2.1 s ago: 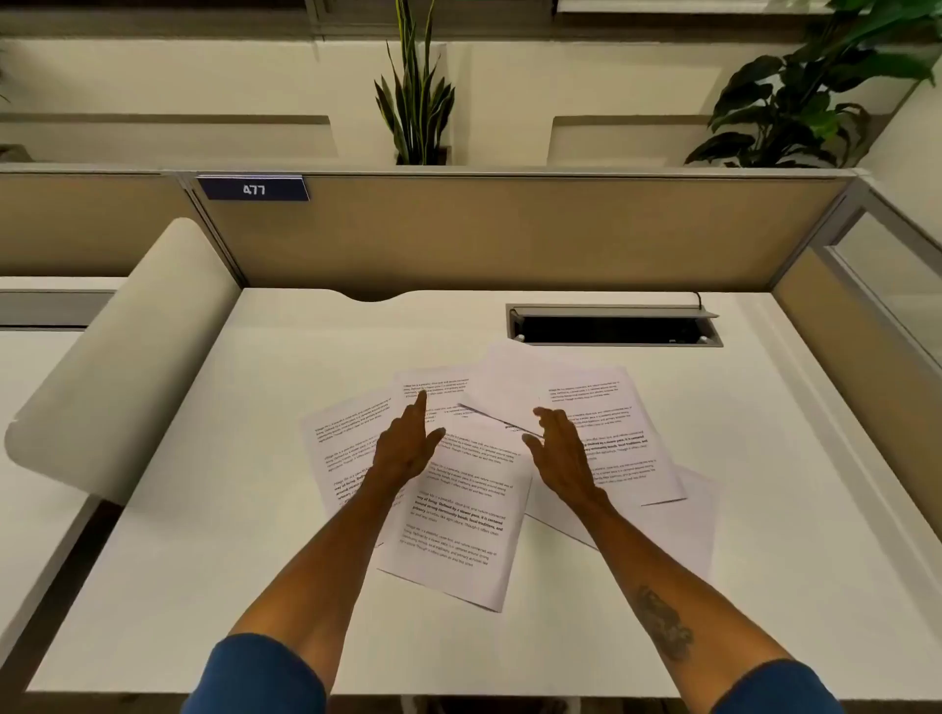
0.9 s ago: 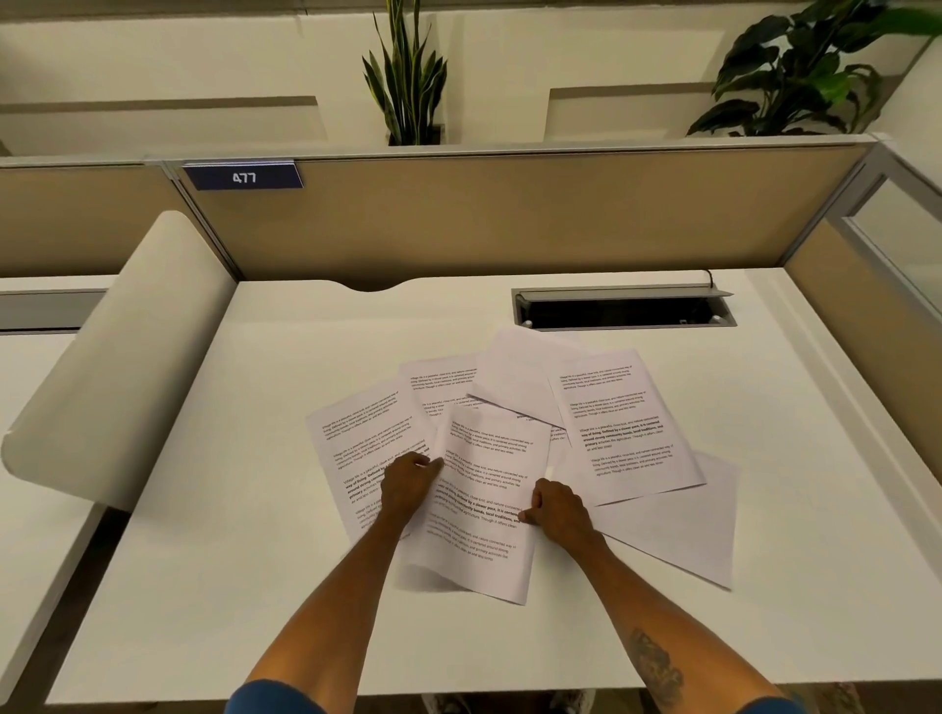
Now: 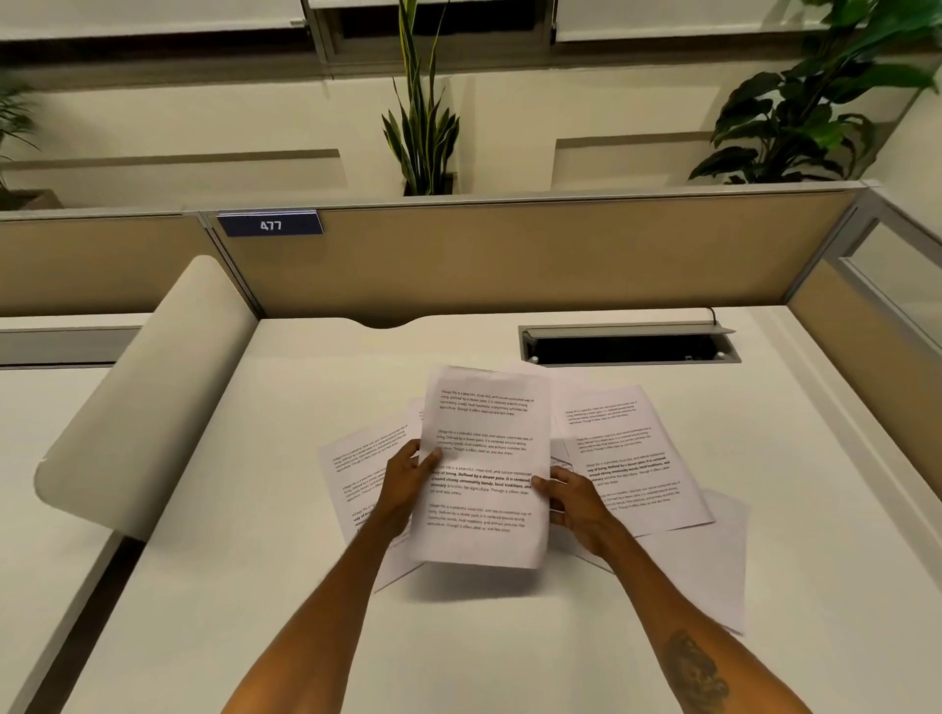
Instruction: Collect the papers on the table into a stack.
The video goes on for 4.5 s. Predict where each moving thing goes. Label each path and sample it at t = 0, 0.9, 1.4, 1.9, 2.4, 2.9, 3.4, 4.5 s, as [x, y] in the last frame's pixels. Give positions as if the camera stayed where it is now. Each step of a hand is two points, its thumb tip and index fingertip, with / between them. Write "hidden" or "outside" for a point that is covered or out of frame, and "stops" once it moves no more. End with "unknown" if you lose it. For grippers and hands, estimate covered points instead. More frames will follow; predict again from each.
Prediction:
printed paper sheet: [483, 468] [534, 443] [526, 447] [550, 441] [566, 426] [577, 428] [577, 426] hidden
printed paper sheet: [371, 483] [394, 485] [415, 481] [434, 420] [444, 396] [438, 388] [498, 425] [528, 442]
left hand: [444, 452]/[440, 445] [390, 508]/[343, 508] [370, 476]/[360, 474] [386, 423]/[380, 418] [395, 402]/[389, 395] [390, 397]/[383, 390] [449, 422]/[445, 419] [486, 430]/[487, 423]
right hand: [534, 481]/[532, 474] [582, 454]/[576, 450] [576, 452]/[572, 445] [588, 450]/[583, 441] [608, 442]/[602, 432] [628, 442]/[622, 433] [583, 439]/[575, 430] [575, 442]/[567, 428]

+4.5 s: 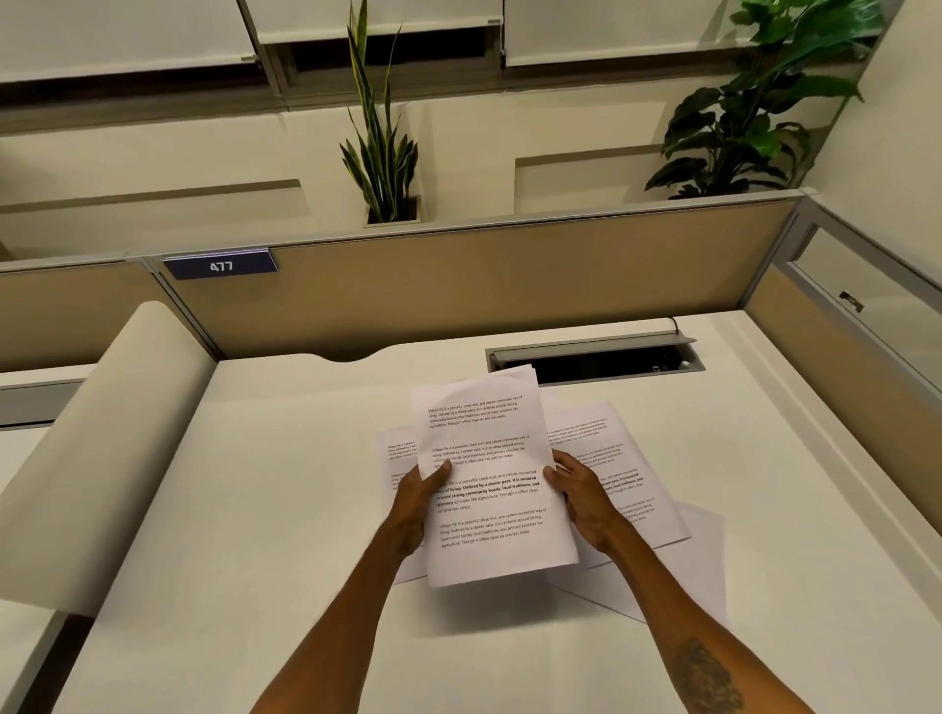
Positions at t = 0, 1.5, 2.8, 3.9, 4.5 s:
printed paper sheet: [493, 477] [463, 474] hidden hidden hidden
printed paper sheet: [615, 474] [617, 443] [446, 495] [376, 498] [390, 499]
printed paper sheet: hidden [540, 437] [540, 437] [520, 440] [471, 391]
left hand: [452, 466]/[453, 457] [428, 467]/[427, 461] [412, 491]/[412, 480] [342, 501]/[342, 492] [356, 501]/[356, 491]
right hand: [544, 471]/[536, 456] [654, 453]/[653, 440] [482, 487]/[494, 464] [522, 475]/[521, 448] [499, 407]/[501, 406]

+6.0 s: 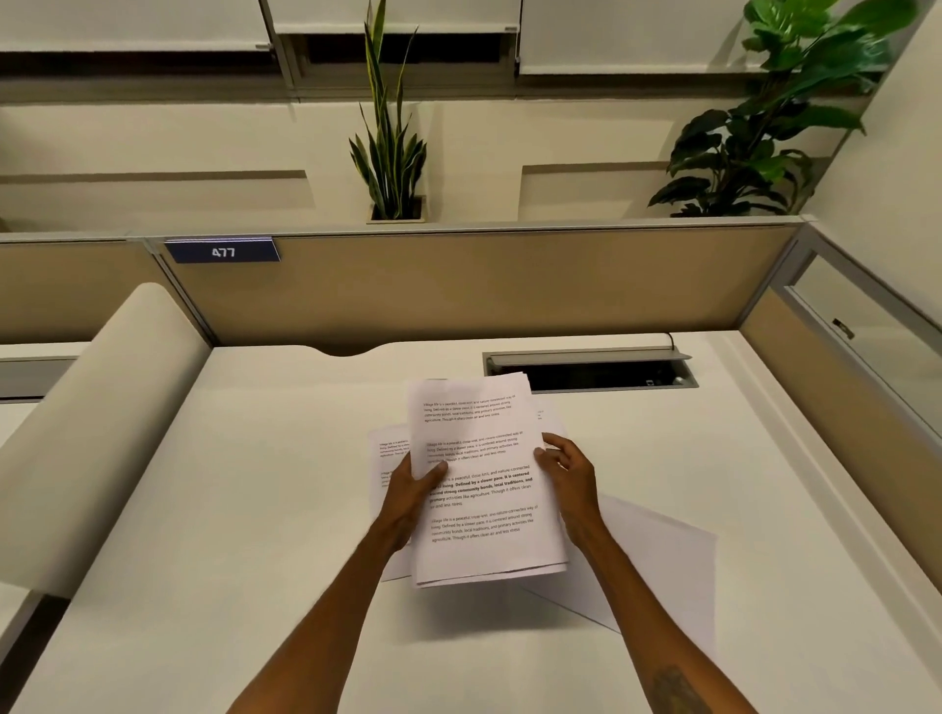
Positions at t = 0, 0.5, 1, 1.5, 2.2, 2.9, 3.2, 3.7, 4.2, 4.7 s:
printed paper sheet: [483, 477] [468, 497] [478, 501] [477, 501] [454, 488] [480, 509] [475, 503] [478, 498] [462, 500] [462, 514]
printed paper sheet: [643, 567] [643, 567] [631, 577] [621, 541] [618, 472] [608, 524] [623, 505] [608, 501] [607, 494] [579, 502]
left hand: [446, 465]/[442, 450] [435, 484]/[434, 471] [444, 490]/[440, 476] [443, 491]/[438, 478] [418, 483]/[413, 470] [444, 496]/[441, 484] [440, 491]/[438, 478] [443, 489]/[439, 477] [430, 492]/[425, 479] [429, 503]/[424, 492]
right hand: [541, 452]/[542, 439] [624, 525]/[635, 492] [639, 527]/[642, 498] [640, 479]/[628, 482] [647, 493]/[659, 485] [644, 537]/[646, 534] [633, 539]/[639, 537] [589, 528]/[586, 526] [596, 505]/[579, 514] [549, 505]/[535, 503]

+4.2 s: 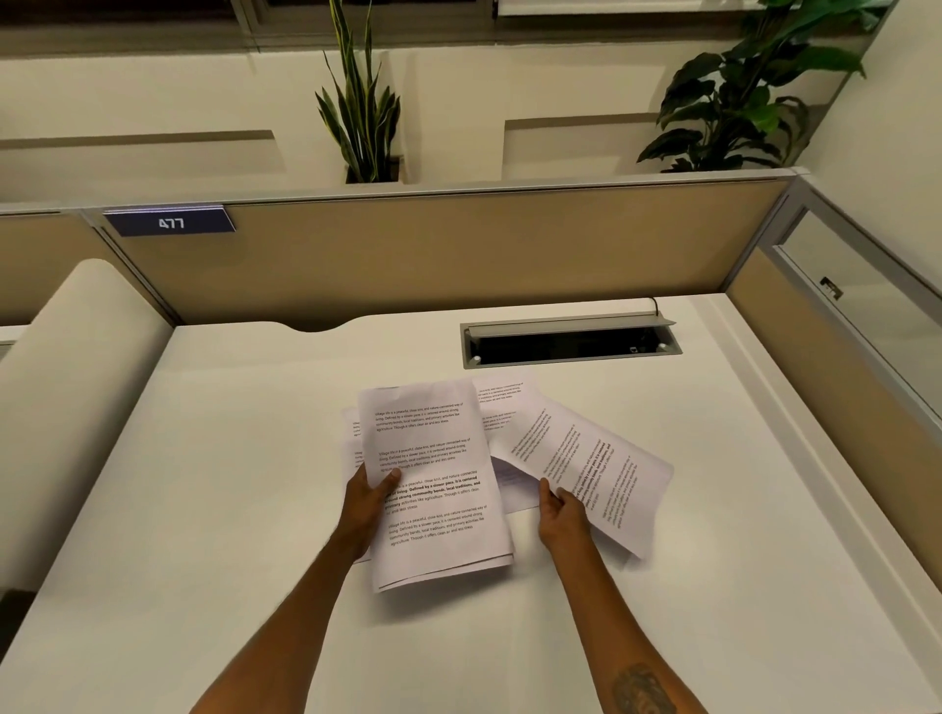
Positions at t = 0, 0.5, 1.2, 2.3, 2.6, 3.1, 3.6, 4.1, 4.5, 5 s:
printed paper sheet: [583, 468] [554, 478] [561, 466] [578, 434] [506, 457] [465, 464] [441, 477] [536, 456] stops
printed paper sheet: [352, 437] [352, 437] [352, 437] [352, 437] [352, 437] [352, 437] [352, 437] [352, 437] [386, 465] [374, 447]
left hand: [400, 473]/[396, 460] [401, 484]/[396, 472] [402, 484]/[399, 471] [396, 476]/[392, 463] [414, 464]/[412, 452] [403, 451]/[413, 444] [397, 457]/[404, 448] [386, 488]/[345, 482] [379, 484]/[355, 470] [379, 452]/[371, 444]
right hand: [572, 481]/[556, 489] [524, 482]/[510, 480] [540, 474]/[537, 474] [610, 466]/[605, 453] [548, 476]/[541, 461] [505, 481]/[504, 458] [482, 482]/[479, 464] [573, 475]/[574, 459] stops

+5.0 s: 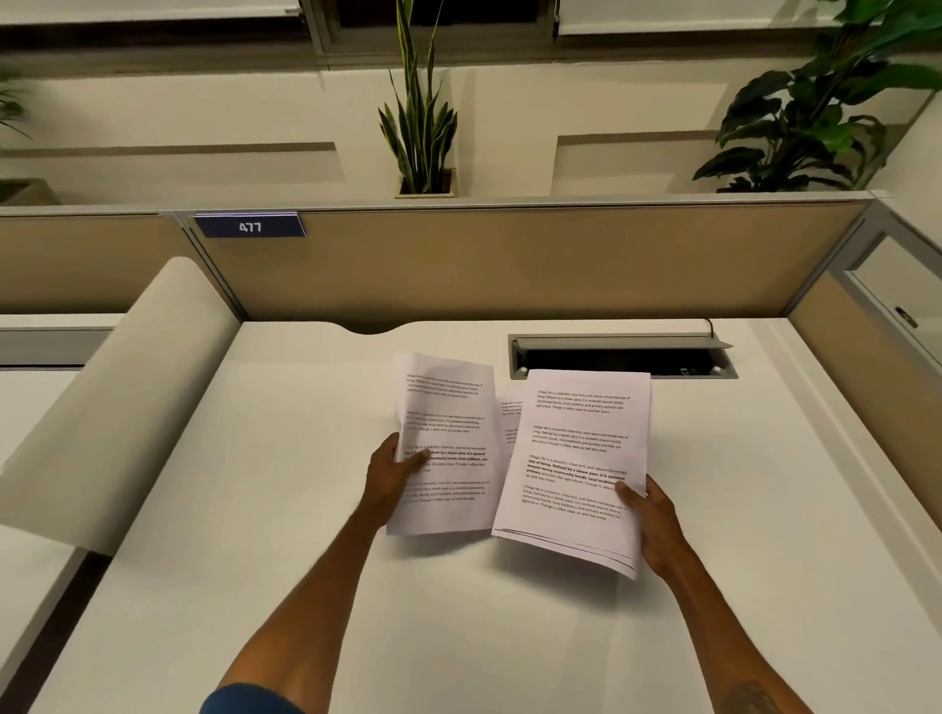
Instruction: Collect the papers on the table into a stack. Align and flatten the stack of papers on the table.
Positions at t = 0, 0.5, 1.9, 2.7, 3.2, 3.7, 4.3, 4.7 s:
printed paper sheet: [446, 446] [455, 444] [539, 489] [413, 437] [431, 448] [491, 472] hidden hidden
printed paper sheet: [509, 427] [509, 427] [509, 427] [509, 427] [562, 431] [615, 460] [554, 474] [540, 471]
left hand: [430, 454]/[422, 445] [434, 418]/[424, 412] [489, 456]/[473, 441] [382, 455]/[382, 441] [396, 455]/[395, 443] [452, 447]/[451, 435] [456, 428]/[470, 423] [475, 445]/[474, 426]
right hand: [617, 488]/[616, 472] [623, 486]/[624, 470] [567, 465]/[561, 449] [577, 481]/[605, 463] [603, 464]/[602, 460] [602, 463]/[597, 452] [566, 468]/[567, 451] [553, 458]/[557, 441]

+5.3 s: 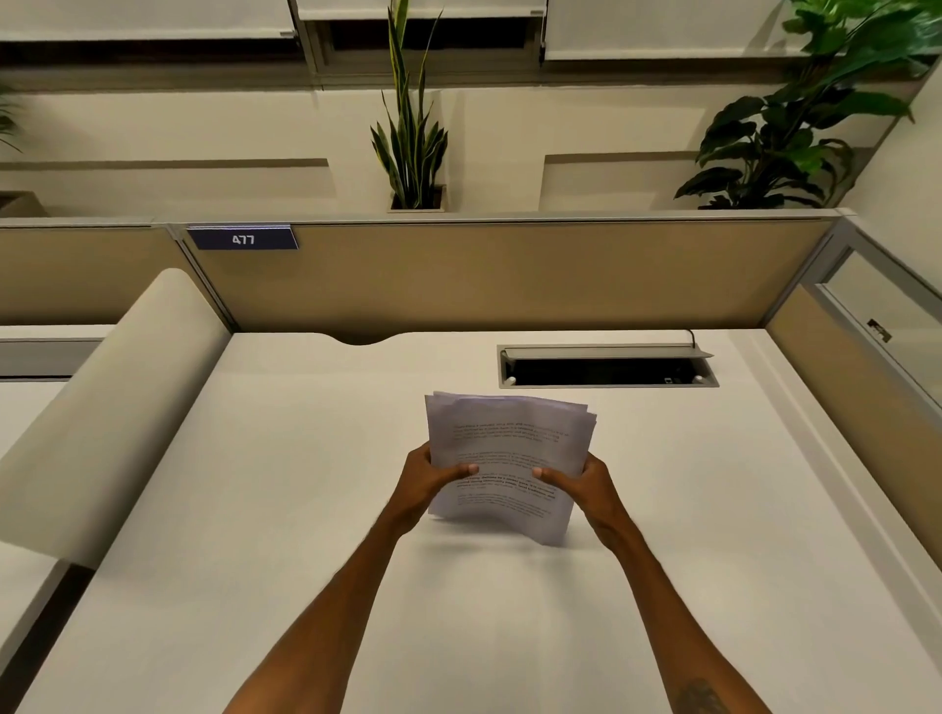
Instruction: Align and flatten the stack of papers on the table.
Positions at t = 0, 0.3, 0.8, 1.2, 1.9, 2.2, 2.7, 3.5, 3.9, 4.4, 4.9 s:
printed paper sheet: [506, 465] [510, 466] [505, 465] [509, 465] [511, 463] [512, 465] [473, 408] [510, 465] [512, 469] stops
left hand: [476, 469]/[471, 444] [487, 473]/[481, 448] [479, 470]/[475, 449] [483, 475]/[484, 450] [485, 487]/[483, 467] [481, 478]/[482, 462] [463, 443]/[457, 422] [453, 473]/[454, 456] [458, 500]/[456, 477] [456, 486]/[453, 465] [455, 493]/[453, 468]
right hand: [534, 470]/[540, 448] [532, 468]/[530, 454] [535, 472]/[539, 452] [535, 469]/[533, 454] [537, 480]/[537, 467] [539, 481]/[537, 467] [553, 470]/[555, 446] [569, 478]/[565, 465] [567, 493]/[567, 478] stops

